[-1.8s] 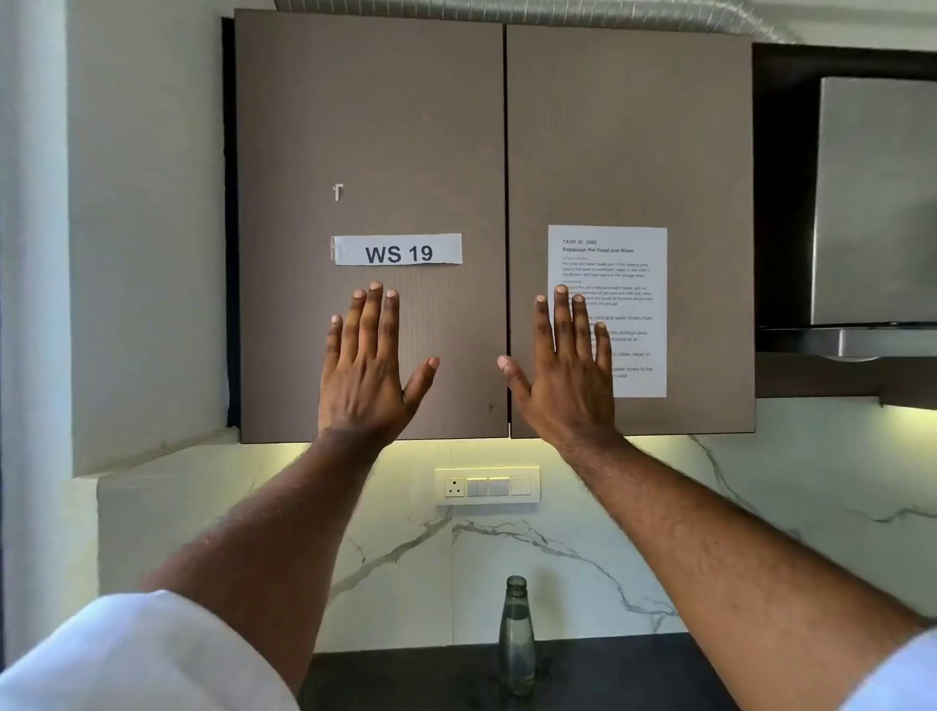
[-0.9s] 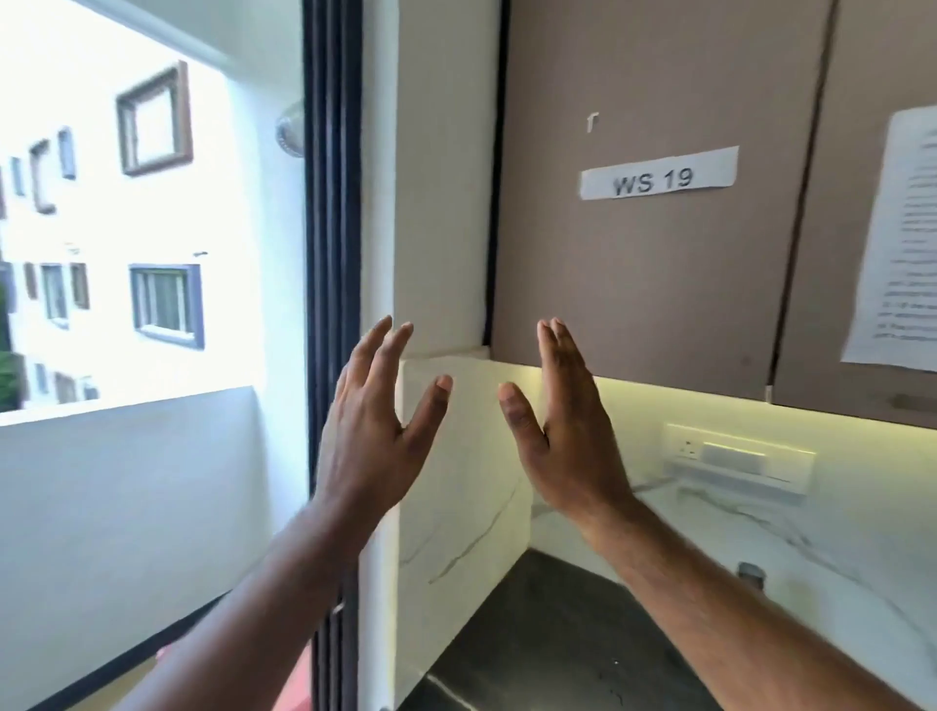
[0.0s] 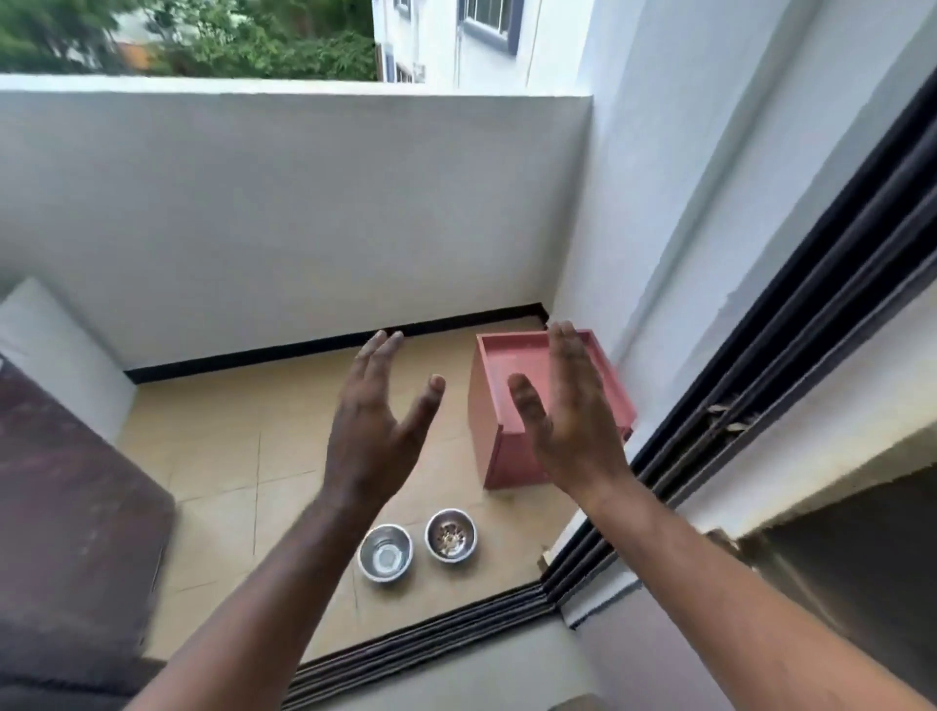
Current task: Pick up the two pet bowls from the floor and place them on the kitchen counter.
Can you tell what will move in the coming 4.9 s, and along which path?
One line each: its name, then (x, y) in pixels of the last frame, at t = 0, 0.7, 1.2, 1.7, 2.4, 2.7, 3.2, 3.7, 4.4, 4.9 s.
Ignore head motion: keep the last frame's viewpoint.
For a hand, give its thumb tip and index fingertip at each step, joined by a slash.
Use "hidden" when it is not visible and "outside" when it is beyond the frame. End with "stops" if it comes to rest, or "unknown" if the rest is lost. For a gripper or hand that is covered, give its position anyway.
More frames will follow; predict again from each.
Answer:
steel water bowl: (385, 553) (385, 553) (385, 553) (385, 552) (393, 502) (398, 452) (459, 456) (610, 569) outside outside
steel bowl with kibble: (451, 535) (451, 535) (451, 535) (449, 532) (459, 492) (486, 454) (569, 470) (790, 666) outside outside
left hand: (436, 378)/(400, 334) (379, 518)/(358, 514) (384, 556)/(362, 556) (366, 568)/(359, 550) (371, 520)/(372, 509) (371, 473)/(373, 461) (430, 475)/(423, 459) (550, 571)/(548, 552) outside outside
right hand: (516, 373)/(558, 316) (442, 503)/(464, 491) (458, 535)/(478, 537) (465, 554)/(474, 542) (474, 508)/(483, 499) (500, 481)/(513, 468) (588, 507)/(608, 491) outside/(852, 708) outside outside

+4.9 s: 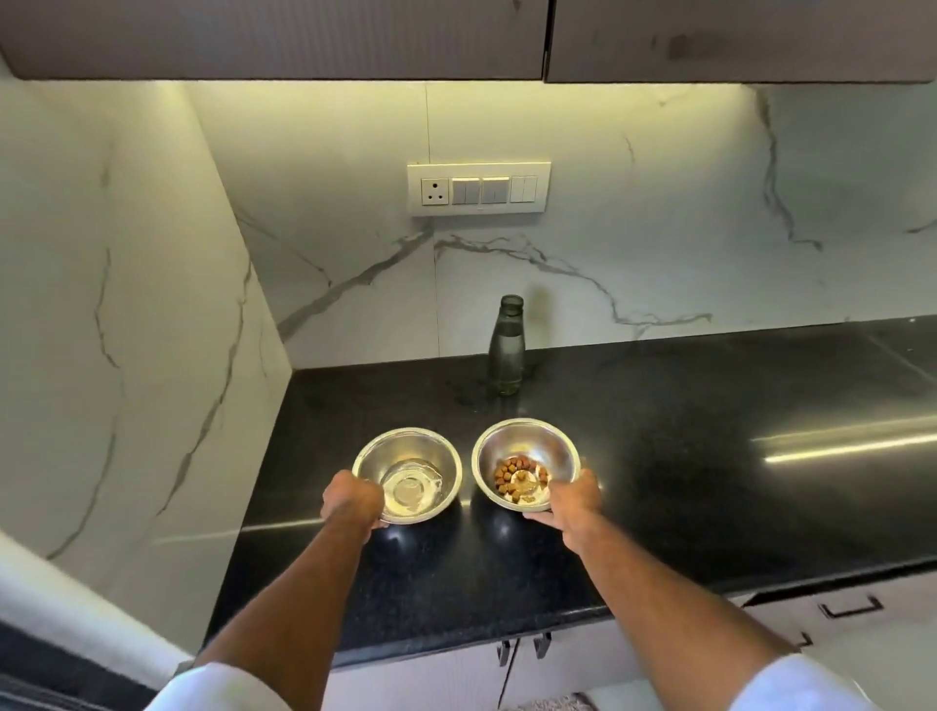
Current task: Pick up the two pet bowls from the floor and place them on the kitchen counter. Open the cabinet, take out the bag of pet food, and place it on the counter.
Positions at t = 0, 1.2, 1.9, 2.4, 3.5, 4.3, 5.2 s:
steel water bowl: (407, 475) (403, 456) stops
steel bowl with kibble: (526, 465) (516, 448) stops
brown cabinet door labeled WS 19: (278, 38) (278, 38) (278, 38) outside hidden hidden hidden
left hand: (371, 493)/(361, 495) (332, 269)/(293, 211) (302, 90)/outside (300, 113)/outside unknown
right hand: (548, 490)/(567, 469) (475, 266)/(518, 217) (506, 58)/outside (524, 72)/outside unknown

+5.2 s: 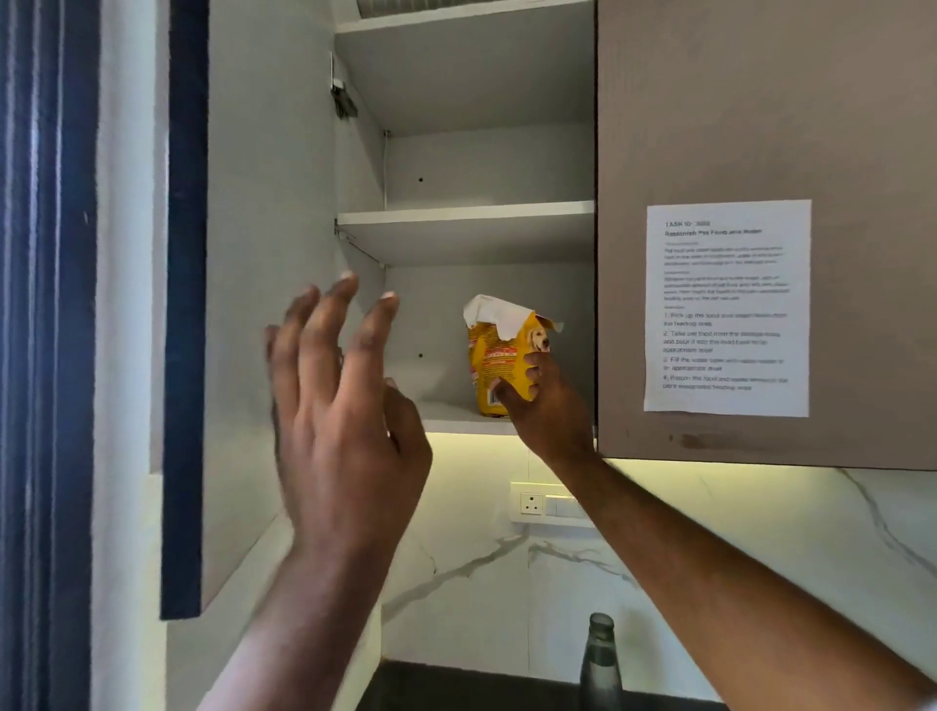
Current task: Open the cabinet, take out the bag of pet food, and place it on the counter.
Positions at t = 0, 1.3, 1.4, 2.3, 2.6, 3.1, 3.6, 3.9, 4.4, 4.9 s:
yellow pet food bag: (508, 355) (506, 356) (503, 355) (573, 407) (635, 533) (689, 692) outside outside outside outside
left hand: (371, 389)/(372, 297) (452, 357)/(443, 360) (456, 356)/(447, 360) (552, 414)/(546, 387) (619, 547)/(613, 515) outside/(662, 673) outside outside outside/(614, 660) (549, 583)/(513, 539)
right hand: (491, 374)/(521, 353) (490, 385)/(544, 363) (490, 389)/(540, 364) (566, 447)/(593, 389) (640, 578)/(651, 515) outside/(724, 687) outside outside outside/(776, 685) (668, 609)/(672, 529)

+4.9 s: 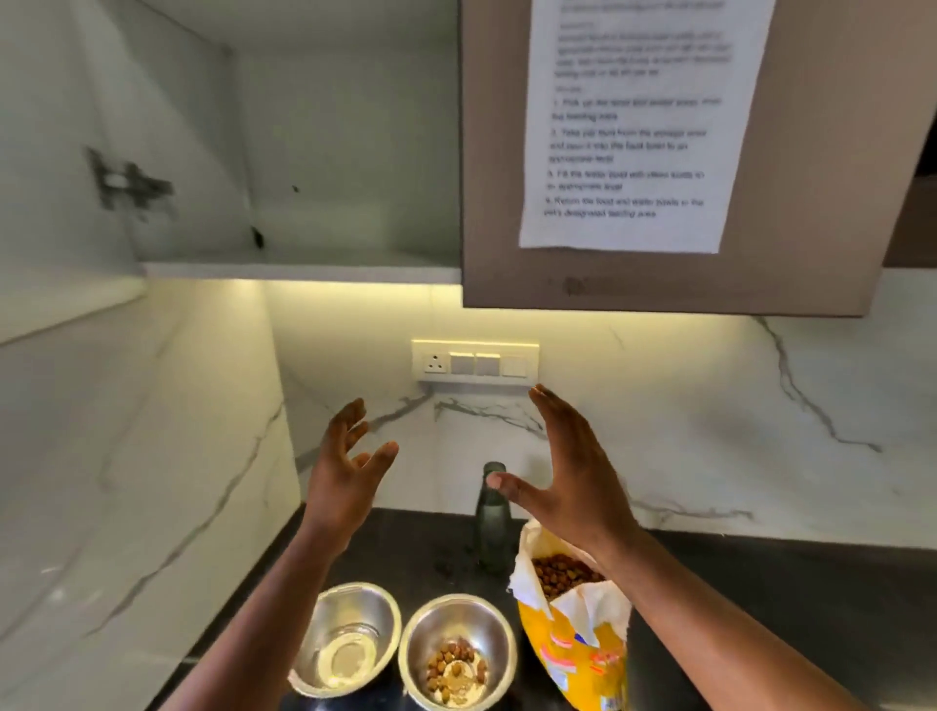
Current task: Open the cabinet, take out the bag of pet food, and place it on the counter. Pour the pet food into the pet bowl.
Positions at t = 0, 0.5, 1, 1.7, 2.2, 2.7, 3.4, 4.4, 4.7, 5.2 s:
brown cabinet door labeled WS 19: (59, 169) (59, 169) outside outside outside (425, 316) stops
yellow pet food bag: (574, 616) (574, 616) (574, 616) (574, 616) (574, 616) (574, 616) (574, 616) (578, 572) (573, 571) (540, 565)
left hand: (396, 444)/(362, 400) (150, 427)/(76, 380) outside (279, 346)/(223, 260) (332, 290)/(296, 228) (339, 285)/(309, 227) (447, 469)/(447, 423) (553, 601)/(561, 571) (543, 612)/(549, 570) (517, 619)/(517, 587)
right hand: (493, 472)/(533, 387) (191, 435)/(279, 265) outside (317, 283)/(333, 175) (412, 266)/(434, 195) (416, 266)/(437, 198) (457, 470)/(516, 412) (559, 626)/(612, 580) (567, 640)/(605, 574) (564, 639)/(569, 551)

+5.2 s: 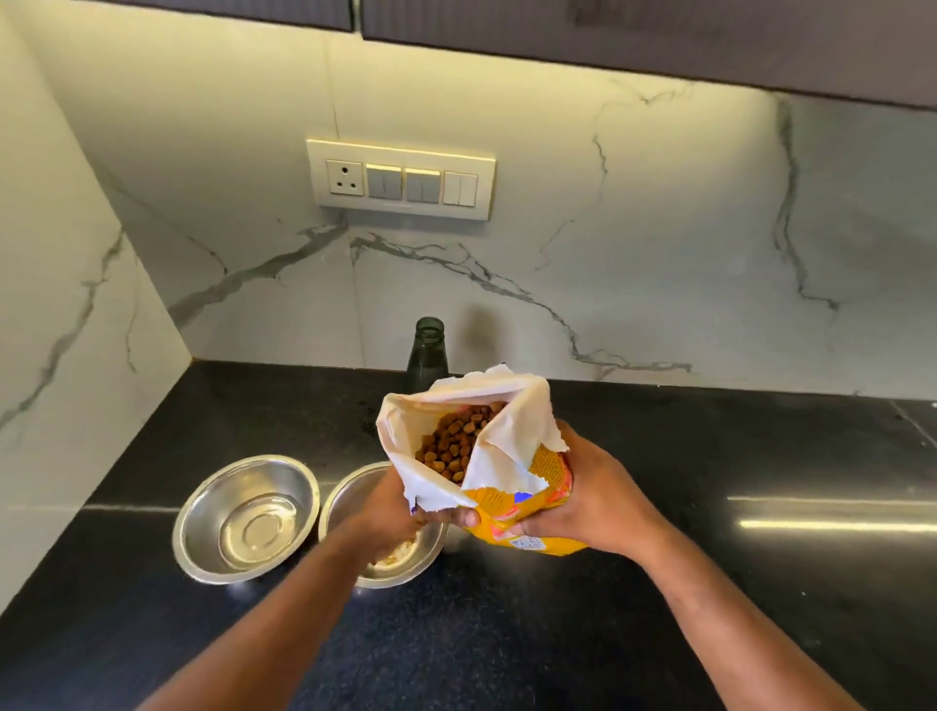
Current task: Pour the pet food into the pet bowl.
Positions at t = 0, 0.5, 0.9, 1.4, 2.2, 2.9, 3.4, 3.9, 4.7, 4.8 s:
yellow pet food bag: (483, 462) (504, 475) (506, 473) (500, 487) (488, 497) (490, 496) (496, 496) stops
left hand: (450, 499)/(452, 465) (510, 533)/(497, 486) (530, 530)/(512, 497) (531, 548)/(520, 512) (517, 549)/(504, 514) (520, 552)/(508, 517) (525, 550)/(515, 516) (528, 548)/(517, 516) (530, 558)/(522, 521) (529, 557)/(519, 519)
right hand: (506, 536)/(517, 432) (534, 527)/(506, 424) (524, 510)/(497, 432) (506, 515)/(486, 443) (479, 509)/(466, 443) (479, 509)/(469, 443) (482, 509)/(473, 446) stops

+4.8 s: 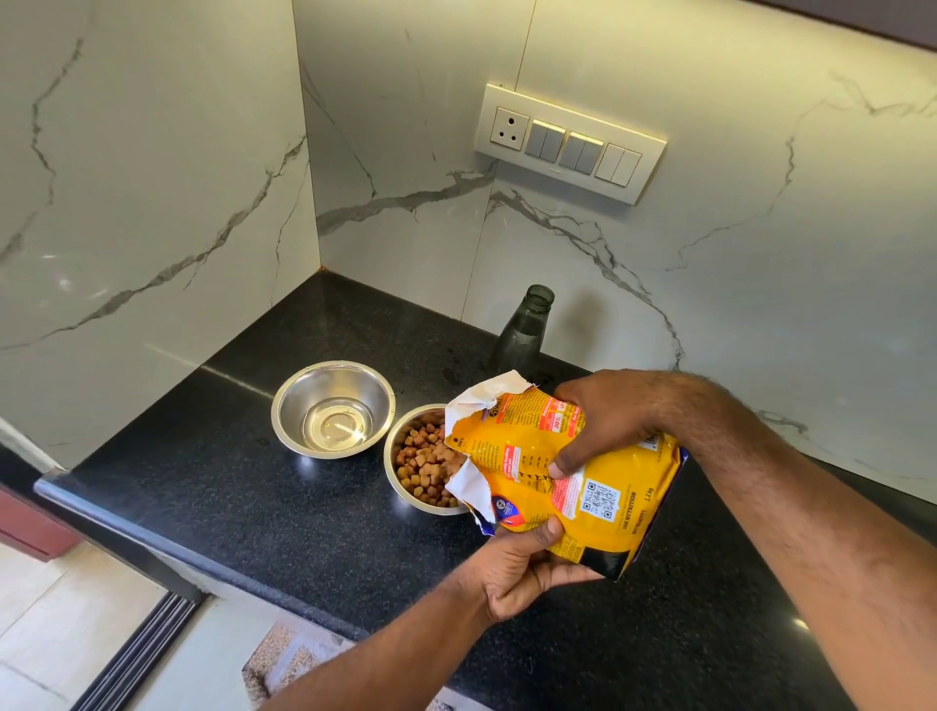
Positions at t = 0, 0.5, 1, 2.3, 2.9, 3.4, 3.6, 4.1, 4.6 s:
yellow pet food bag: (561, 474) (553, 469) (524, 441) (552, 477) (589, 500) (617, 478) (617, 465) (613, 455) (615, 451)
left hand: (579, 532)/(575, 500) (570, 523)/(563, 492) (541, 490)/(541, 468) (567, 533)/(566, 504) (570, 554)/(553, 487) (579, 494)/(577, 448) (574, 474)/(579, 438) (577, 473)/(572, 433) (512, 418)/(515, 365)
right hand: (549, 472)/(550, 417) (540, 466)/(543, 410) (510, 435)/(523, 381) (553, 484)/(561, 438) (616, 564)/(617, 473) (616, 554)/(627, 511) (606, 538)/(625, 490) (608, 503)/(648, 459) (634, 508)/(720, 439)

